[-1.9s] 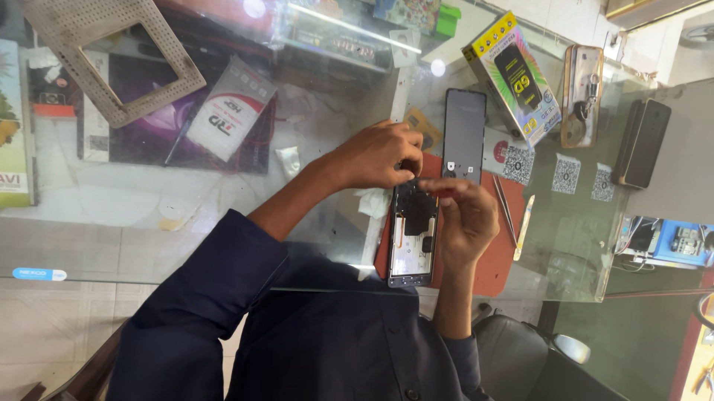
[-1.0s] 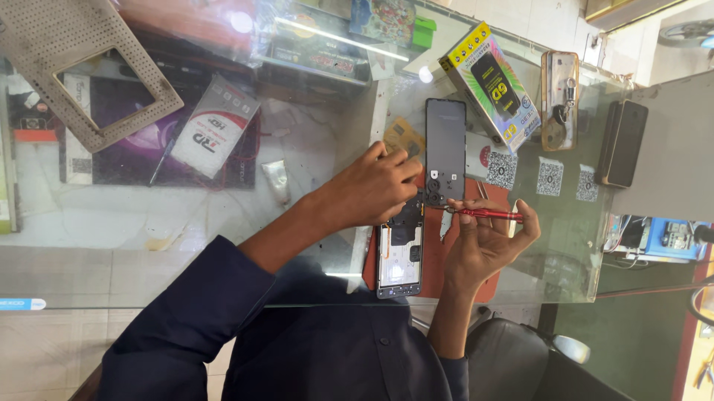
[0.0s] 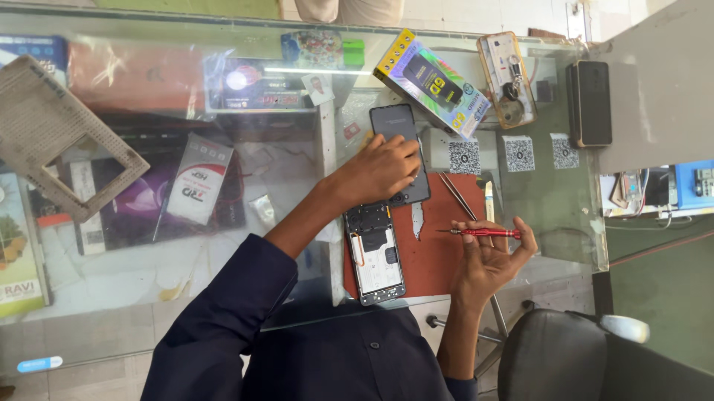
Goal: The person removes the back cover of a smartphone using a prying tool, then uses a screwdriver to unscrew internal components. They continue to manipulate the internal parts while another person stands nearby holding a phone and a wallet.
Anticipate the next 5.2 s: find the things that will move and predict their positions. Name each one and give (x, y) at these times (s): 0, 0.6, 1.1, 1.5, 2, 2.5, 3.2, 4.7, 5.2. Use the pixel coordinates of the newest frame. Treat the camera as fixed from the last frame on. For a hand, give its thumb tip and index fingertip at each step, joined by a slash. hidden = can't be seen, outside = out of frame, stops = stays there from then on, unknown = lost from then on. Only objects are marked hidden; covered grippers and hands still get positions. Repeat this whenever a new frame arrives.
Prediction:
red precision screwdriver: (483, 233) (395, 187) (372, 191) (369, 189) (365, 192) (368, 187) hidden (370, 184) (403, 181)
left hand: (413, 183)/(409, 175) (345, 223)/(351, 200) (346, 216)/(349, 198) (344, 215)/(349, 198) (345, 214)/(348, 197) (342, 218)/(348, 196) (355, 179)/(369, 182) (347, 206)/(348, 196) (367, 203)/(368, 194)
right hand: (465, 229)/(516, 217) (386, 193)/(412, 161) (368, 193)/(378, 182) (374, 195)/(375, 181) (380, 188)/(368, 180) (370, 197)/(373, 178) (359, 165)/(363, 143) (370, 193)/(373, 171) (392, 191)/(419, 160)

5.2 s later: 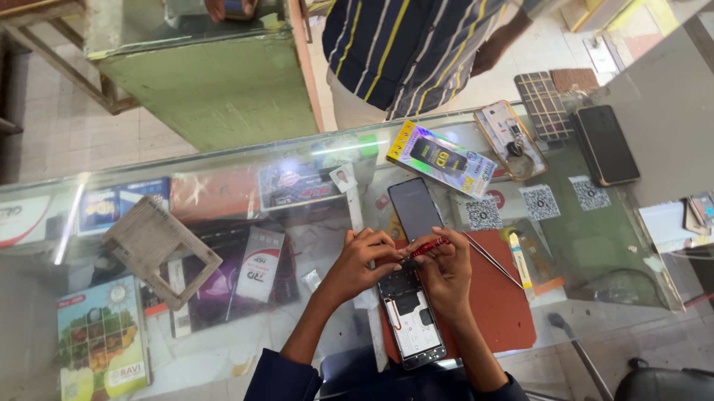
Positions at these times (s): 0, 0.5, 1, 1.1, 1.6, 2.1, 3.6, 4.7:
red precision screwdriver: (426, 247) (507, 254) (413, 262) (405, 261) (380, 269) hidden (383, 261) (503, 261)
left hand: (398, 271)/(398, 262) (423, 250)/(435, 247) (371, 282)/(374, 269) (372, 282)/(377, 270) (372, 278)/(376, 266) (375, 272)/(375, 265) (373, 279)/(376, 267) (430, 253)/(430, 250)
right hand: (419, 257)/(436, 227) (488, 255)/(527, 237) (403, 272)/(420, 242) (397, 270)/(412, 240) (387, 272)/(380, 256) (383, 276)/(371, 265) (384, 269)/(382, 247) (485, 258)/(523, 246)

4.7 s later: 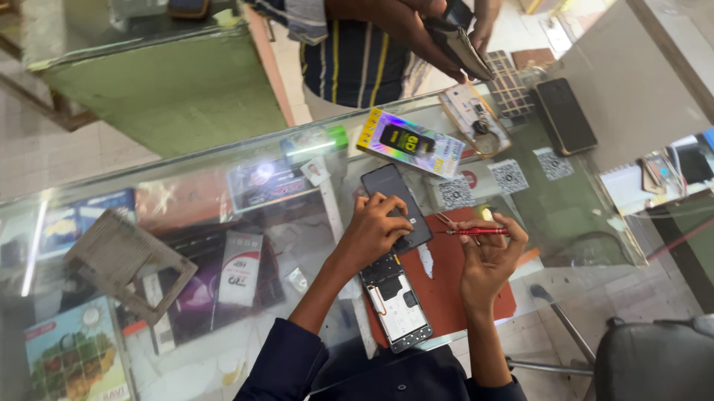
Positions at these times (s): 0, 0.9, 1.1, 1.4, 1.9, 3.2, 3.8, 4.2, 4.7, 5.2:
red precision screwdriver: (477, 232) (374, 256) (371, 257) (366, 258) (356, 261) hidden hidden (359, 254) (413, 225) (443, 209)
left hand: (408, 234)/(408, 231) (352, 273)/(357, 250) (354, 272)/(357, 250) (352, 270)/(358, 250) (351, 270)/(354, 250) (347, 272)/(354, 252) (348, 271)/(353, 251) (349, 271)/(353, 248) (349, 274)/(355, 253) (368, 327)/(400, 287)
right hand: (461, 231)/(494, 215) (375, 263)/(373, 234) (366, 268)/(360, 248) (363, 271)/(343, 266) (363, 264)/(357, 253) (363, 269)/(346, 264) (360, 263)/(348, 252) (360, 265)/(352, 247) (400, 235)/(419, 197) (435, 211)/(440, 203)

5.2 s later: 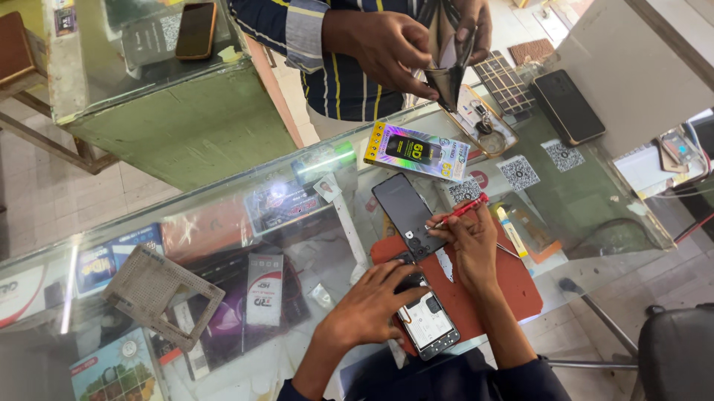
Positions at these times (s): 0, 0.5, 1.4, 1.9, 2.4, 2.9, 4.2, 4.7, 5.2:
red precision screwdriver: (461, 211) (482, 216) (472, 266) (456, 270) (453, 265) stops
left hand: (399, 336)/(426, 292) (408, 330)/(423, 286) (440, 328)/(422, 273) (442, 327)/(421, 273) (442, 325)/(422, 271) (442, 325)/(421, 272) (441, 327)/(420, 273) (443, 294)/(442, 258) (446, 273)/(442, 266)
right hand: (452, 214)/(456, 205) (466, 219)/(471, 210) (462, 271)/(483, 249) (455, 274)/(457, 267) (458, 268)/(455, 259) (454, 268)/(452, 256) (454, 266)/(450, 253) (459, 275)/(451, 261) (458, 267)/(454, 253)

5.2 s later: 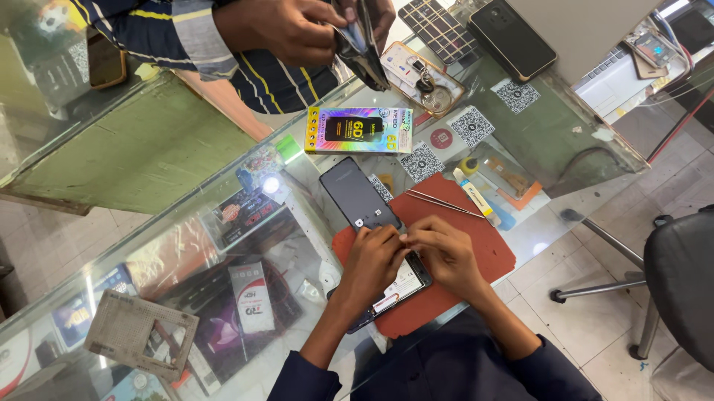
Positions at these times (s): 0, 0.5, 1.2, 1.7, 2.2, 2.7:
red precision screwdriver: (408, 242) (409, 238) (417, 238) (423, 230) (433, 242) (430, 243)
left hand: (409, 250)/(404, 243) (407, 254)/(404, 240) (408, 252)/(404, 243) (404, 249)/(398, 239) (379, 223)/(373, 226) (373, 220)/(367, 219)
right hand: (415, 244)/(405, 233) (409, 247)/(403, 232) (413, 250)/(406, 244) (420, 240)/(413, 234) (439, 243)/(440, 224) (436, 245)/(432, 226)

